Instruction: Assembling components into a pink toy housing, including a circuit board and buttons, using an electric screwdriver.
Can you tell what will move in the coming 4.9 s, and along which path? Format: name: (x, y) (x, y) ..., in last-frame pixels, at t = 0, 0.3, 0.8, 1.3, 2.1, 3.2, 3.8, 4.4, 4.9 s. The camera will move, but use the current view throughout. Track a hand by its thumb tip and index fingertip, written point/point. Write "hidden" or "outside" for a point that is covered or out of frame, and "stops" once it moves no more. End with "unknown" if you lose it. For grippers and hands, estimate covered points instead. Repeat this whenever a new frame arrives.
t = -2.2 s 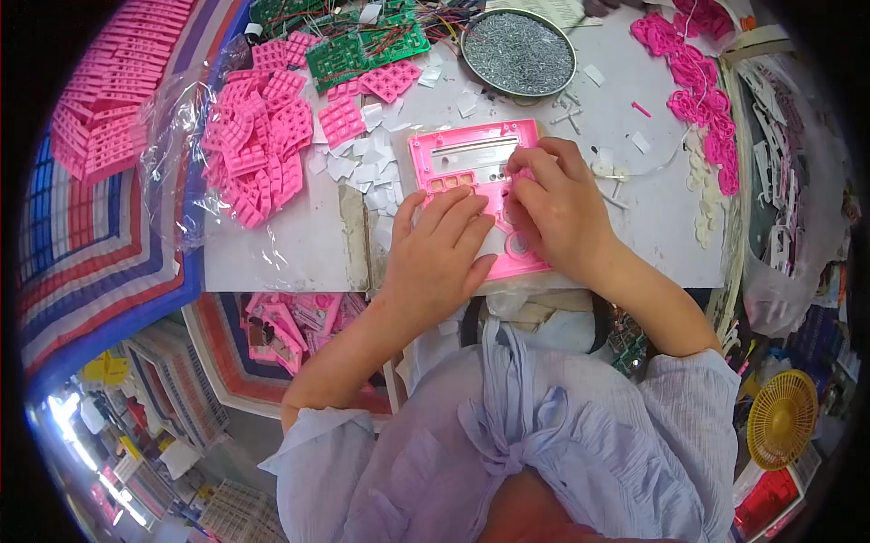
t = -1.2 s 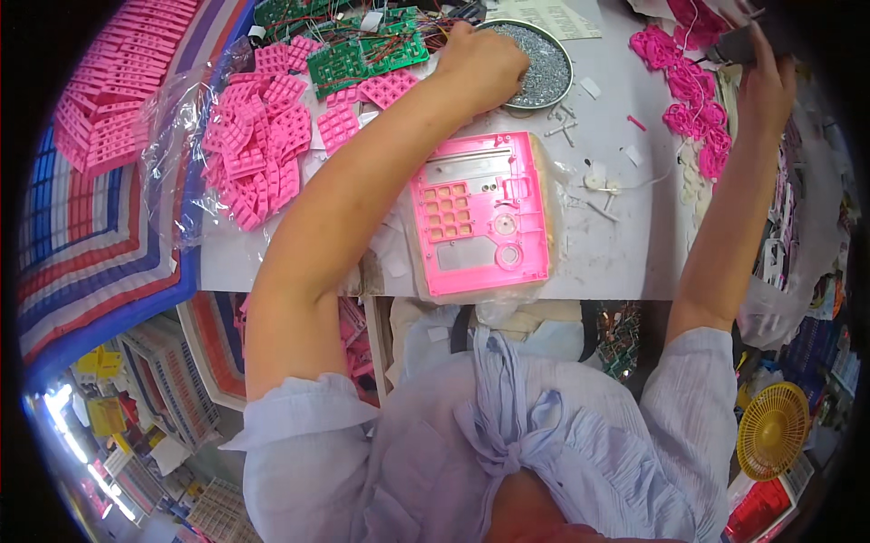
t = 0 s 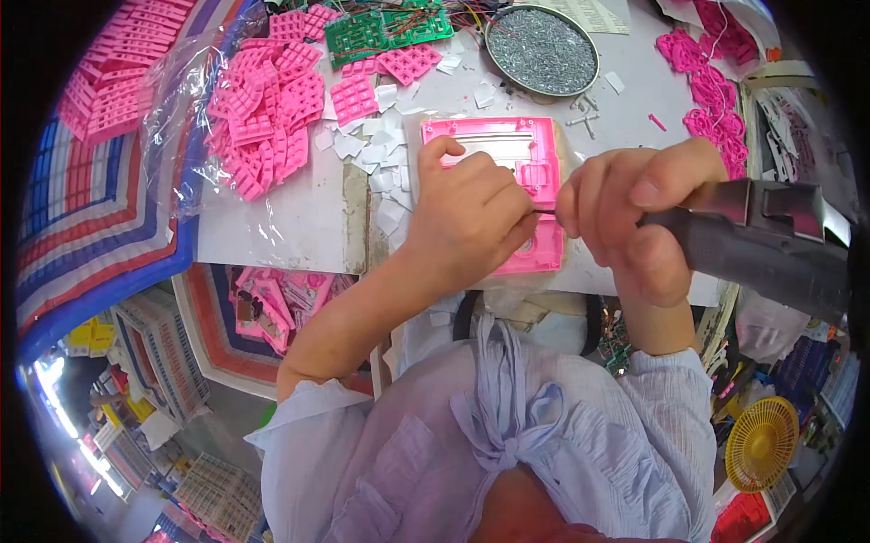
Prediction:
grey electric screwdriver: (741, 244) (695, 208) (650, 173) (782, 137) hidden hidden hidden hidden hidden
pink button pad: (409, 62) (409, 62) (409, 62) (422, 49) outside (463, 193) hidden hidden (464, 183)
left hand: (531, 222)/(521, 208) (515, 247)/(509, 221) (514, 248)/(519, 229) (399, 51)/(400, 42) (358, 86)/(344, 55) (447, 241)/(453, 212) (345, 80)/(333, 73) (347, 2)/outside (486, 282)/(495, 253)
right hand: (643, 241)/(654, 177) (556, 208)/(571, 174) (540, 201)/(552, 163) (727, 107)/(727, 58) (412, 1)/outside (474, 176)/(476, 160) (462, 287)/(450, 185) (467, 279)/(451, 184) (530, 199)/(502, 191)

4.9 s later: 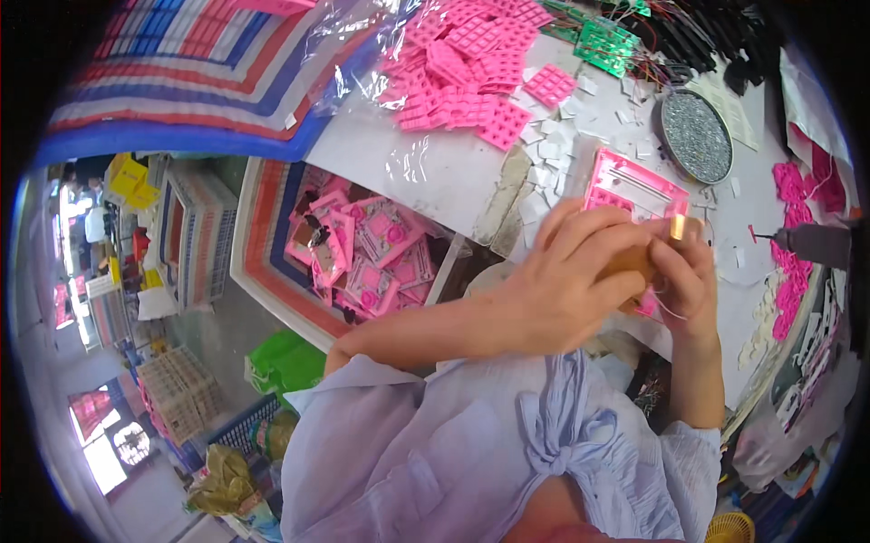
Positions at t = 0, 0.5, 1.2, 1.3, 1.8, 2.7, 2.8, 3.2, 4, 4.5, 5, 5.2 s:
grey electric screwdriver: (818, 244) (818, 244) (818, 244) (818, 244) (818, 244) (818, 244) (818, 244) (818, 244) (839, 193) hidden (848, 233) (832, 315)
brown and green circuit board with wires: (631, 263) (578, 234) (582, 233) (584, 236) (592, 280) (639, 294) (640, 271) (615, 227) (610, 214) stops
left hand: (605, 298)/(633, 276) (578, 248)/(585, 209) (558, 223)/(590, 203) (561, 233)/(583, 217) (572, 282)/(578, 272) (593, 329)/(612, 284) (578, 329)/(598, 272) (549, 334)/(573, 271) (571, 291)/(600, 248) (685, 133)/(683, 132) (696, 191)/(694, 180) (662, 248)/(667, 240)
right hand: (662, 247)/(638, 231) (676, 231)/(640, 220) (616, 263)/(604, 235) (637, 279)/(639, 221) (725, 331)/(723, 313) (649, 300)/(653, 266) (647, 271)/(649, 234) (615, 221)/(608, 193) (610, 270)/(611, 225) unknown

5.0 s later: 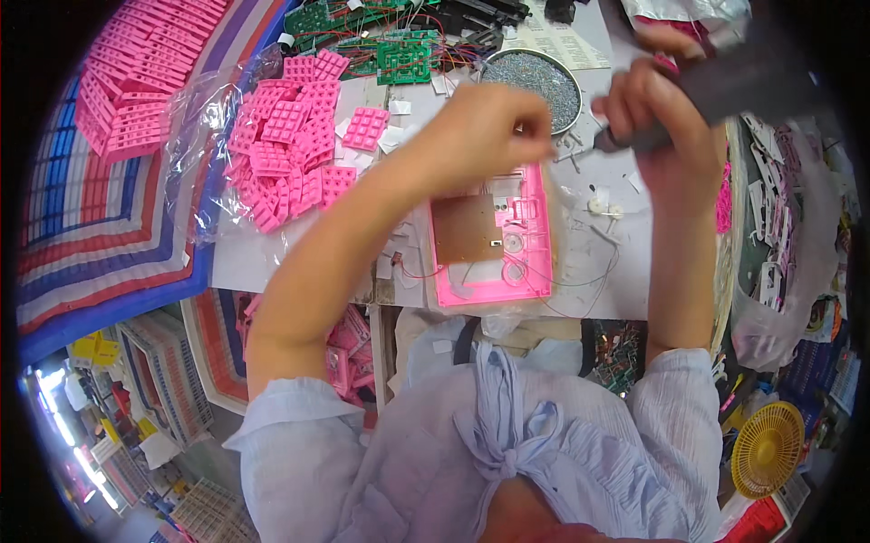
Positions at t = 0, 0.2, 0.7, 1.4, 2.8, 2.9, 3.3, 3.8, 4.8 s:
grey electric screwdriver: (714, 92) (714, 218) (736, 218) (729, 185) (638, 196) (658, 247) (654, 283) (651, 283) (597, 225)
left hand: (540, 152)/(534, 142) (521, 231)/(521, 222) (532, 192)/(531, 181) (522, 69)/(521, 70) (473, 268)/(475, 262) (475, 277)/(478, 269) (477, 283)/(477, 275) (461, 277)/(461, 271) (408, 259)/(401, 272)
right hand: (660, 90)/(630, 27) (681, 228)/(655, 141) (670, 222)/(666, 159) (633, 174)/(627, 128) (534, 220)/(519, 154) (575, 282)/(555, 195) (549, 340)/(551, 255) (538, 328)/(539, 252) (466, 256)/(485, 222)

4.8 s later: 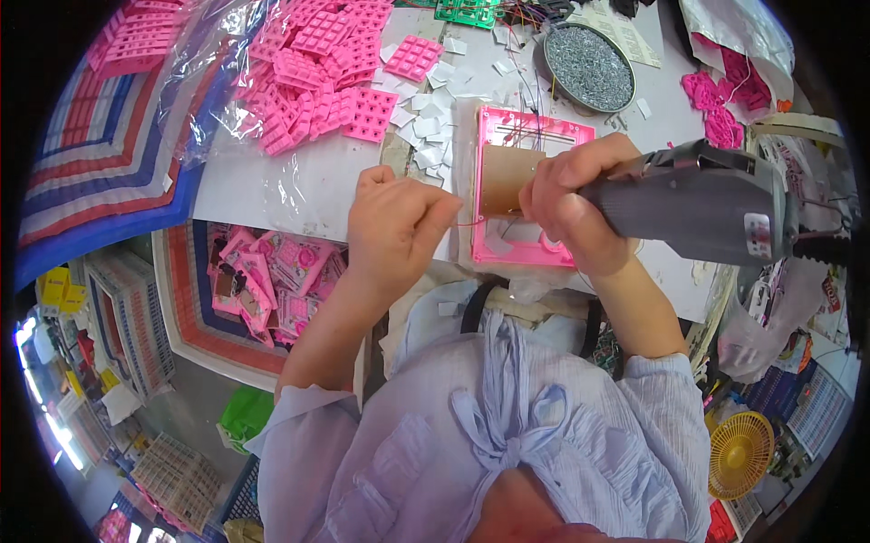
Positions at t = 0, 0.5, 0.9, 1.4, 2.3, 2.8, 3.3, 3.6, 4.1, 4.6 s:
grey electric screwdriver: (680, 204) (687, 200) (705, 232) (683, 145) (676, 69) stops
left hand: (451, 201)/(441, 214) (495, 226)/(490, 224) (500, 226)/(501, 221) (492, 215)/(480, 190) (500, 226)/(503, 216) (498, 219)/(498, 204) (493, 221)/(499, 207) (489, 221)/(497, 211) (493, 226)/(498, 212) (499, 223)/(499, 211)
right hand: (556, 203)/(574, 174) (545, 211)/(564, 176) (595, 247)/(595, 188) (543, 152)/(553, 120) (520, 200)/(503, 176) (530, 201)/(524, 194) (535, 203)/(528, 195) (531, 204)/(524, 198) (528, 205)/(521, 195) (524, 218)/(524, 199)

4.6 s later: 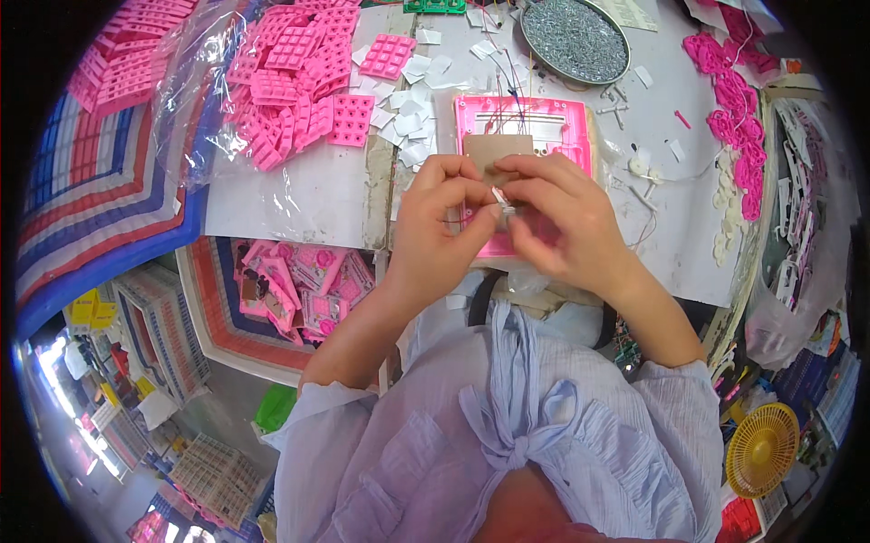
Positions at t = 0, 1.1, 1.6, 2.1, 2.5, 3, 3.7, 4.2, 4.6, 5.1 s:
small white backing paper: (500, 198) hidden (338, 90) stops
left hand: (492, 214)/(490, 202) (486, 216)/(495, 197) (439, 238)/(433, 235) (497, 199)/(496, 204) (527, 243)/(532, 235) (559, 236)/(565, 227) (526, 263)/(547, 247) (520, 274)/(559, 253) (517, 234)/(541, 216) (494, 112)/(483, 102)
right hand: (515, 208)/(512, 188) (517, 246)/(503, 225) (515, 246)/(498, 217) (518, 260)/(501, 225) (572, 232)/(566, 196) (535, 295)/(537, 278) (571, 253)/(573, 243) (588, 283)/(578, 251) (517, 119)/(539, 119) (535, 119)/(545, 123)

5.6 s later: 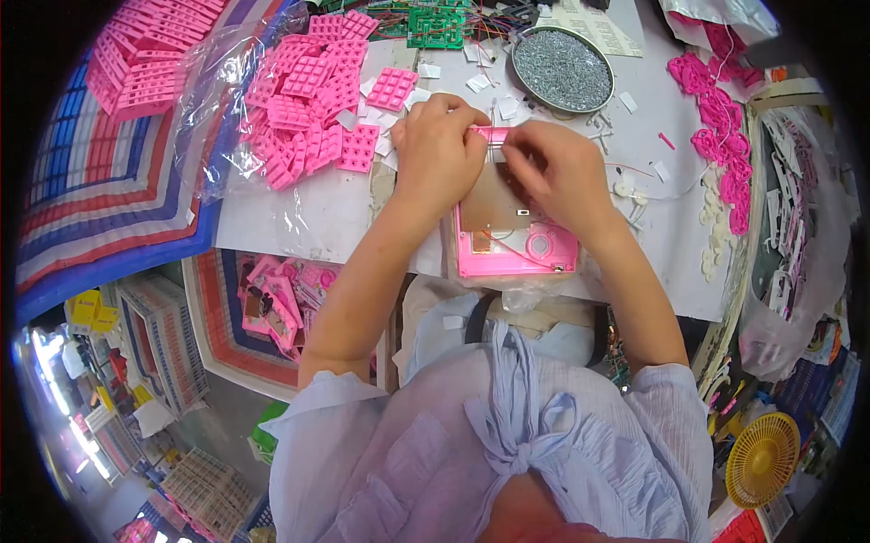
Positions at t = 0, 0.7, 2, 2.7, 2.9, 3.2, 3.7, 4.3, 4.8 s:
left hand: (475, 137)/(480, 121) (454, 141)/(448, 115) (495, 155)/(494, 143) (500, 167)/(506, 159) (477, 129)/(481, 109) (507, 161)/(513, 146) (514, 158)/(514, 155) (515, 164)/(514, 161) (514, 179)/(514, 171)
right hand: (506, 157)/(512, 152) (530, 146)/(518, 131) (535, 173)/(541, 165) (526, 179)/(535, 176) (527, 176)/(536, 179) (530, 170)/(537, 168) (536, 212)/(539, 207) (534, 213)/(545, 211) (547, 202)/(545, 184)

